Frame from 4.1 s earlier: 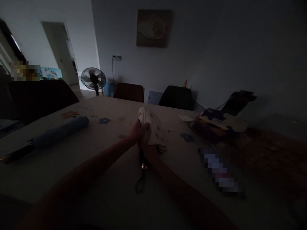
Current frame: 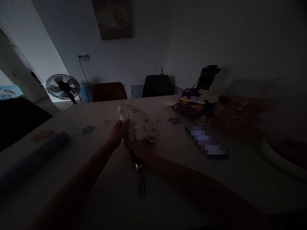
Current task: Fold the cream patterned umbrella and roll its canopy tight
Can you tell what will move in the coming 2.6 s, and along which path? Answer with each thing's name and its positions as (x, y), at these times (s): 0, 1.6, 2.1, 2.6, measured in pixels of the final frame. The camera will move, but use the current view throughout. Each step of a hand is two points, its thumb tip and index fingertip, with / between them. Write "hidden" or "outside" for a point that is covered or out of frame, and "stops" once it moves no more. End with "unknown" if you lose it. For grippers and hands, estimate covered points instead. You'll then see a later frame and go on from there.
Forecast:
left hand: (129, 119)/(128, 125) (120, 119)/(117, 117) (146, 136)/(147, 133) (141, 125)/(142, 125)

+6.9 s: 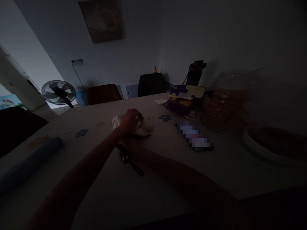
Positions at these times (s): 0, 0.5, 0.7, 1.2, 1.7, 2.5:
cream patterned folding umbrella: (126, 130) (124, 129) (123, 129) (120, 131) (131, 123) (120, 114)
left hand: (139, 118)/(141, 118) (90, 131)/(89, 129) (90, 141)/(91, 140) (91, 144)/(95, 142) (125, 117)/(125, 117) (109, 107)/(120, 106)

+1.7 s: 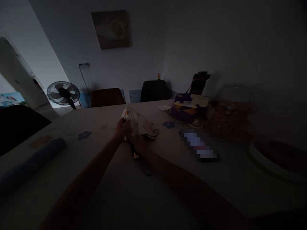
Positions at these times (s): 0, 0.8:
cream patterned folding umbrella: (135, 128) (125, 119)
left hand: (129, 121)/(129, 122) (115, 111)/(125, 110)
right hand: (128, 136)/(128, 136) (118, 130)/(119, 135)

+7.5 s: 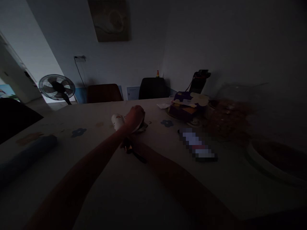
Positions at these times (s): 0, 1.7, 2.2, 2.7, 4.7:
cream patterned folding umbrella: (124, 128) (122, 125) (121, 123) (115, 125) (122, 129)
left hand: (141, 113)/(144, 113) (104, 122)/(107, 119) (120, 117)/(121, 121) (114, 116)/(118, 115) (134, 117)/(135, 119)

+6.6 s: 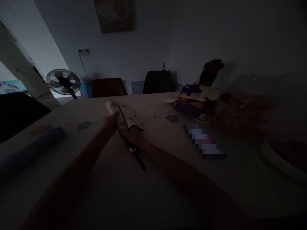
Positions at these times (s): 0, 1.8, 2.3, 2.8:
cream patterned folding umbrella: (123, 120) (127, 124) (128, 124) (131, 122)
left hand: (119, 111)/(121, 113) (147, 124)/(149, 121) (153, 120)/(154, 121) (117, 105)/(118, 100)

